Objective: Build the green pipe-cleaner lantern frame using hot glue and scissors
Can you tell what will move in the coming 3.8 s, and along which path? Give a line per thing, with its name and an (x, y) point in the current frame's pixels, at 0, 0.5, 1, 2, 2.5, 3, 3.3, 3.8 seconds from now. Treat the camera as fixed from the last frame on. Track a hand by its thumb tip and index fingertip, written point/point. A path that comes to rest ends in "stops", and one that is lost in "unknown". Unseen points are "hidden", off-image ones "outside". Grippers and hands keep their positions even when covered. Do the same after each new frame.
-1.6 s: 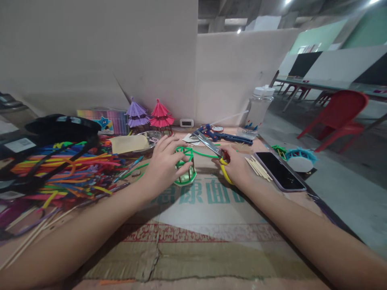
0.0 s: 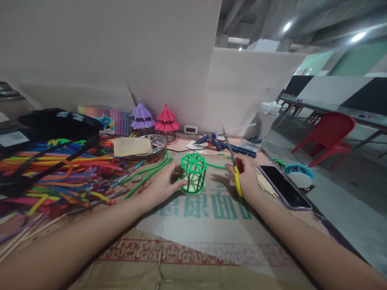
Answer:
green pipe-cleaner lantern frame: (193, 174) (191, 170) (190, 169) (184, 166) stops
scissors with red and yellow handles: (234, 161) (223, 170) (221, 171) (219, 169) stops
black smartphone in purple case: (284, 186) (284, 186) (284, 186) (281, 184) (280, 187) (282, 183) (240, 185) (241, 192)
left hand: (187, 180)/(187, 167) (184, 174)/(183, 168) (184, 174)/(181, 168) (182, 171)/(179, 167) (180, 172)/(178, 166) (179, 171)/(178, 164) stops
right hand: (225, 164)/(230, 159) (218, 176)/(222, 167) (217, 176)/(220, 168) (271, 185)/(271, 169) (274, 194)/(285, 188) (277, 190)/(281, 179) (235, 197)/(245, 171) (253, 195)/(252, 210)

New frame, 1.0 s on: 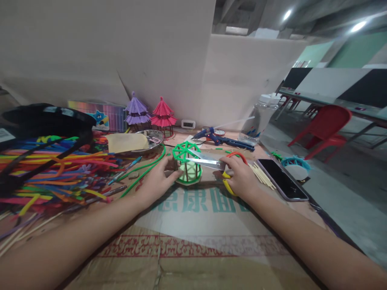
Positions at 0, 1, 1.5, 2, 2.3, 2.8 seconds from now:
black smartphone in purple case: (282, 179) (278, 177) (277, 179) (280, 176) (238, 179) (240, 186)
left hand: (181, 170)/(179, 164) (180, 167)/(176, 163) (178, 168)/(176, 162) (177, 167)/(176, 160) stops
right hand: (216, 170)/(218, 162) (269, 178)/(269, 162) (272, 187)/(282, 181) (274, 183)/(278, 172) (233, 191)/(244, 165) (251, 188)/(250, 203)

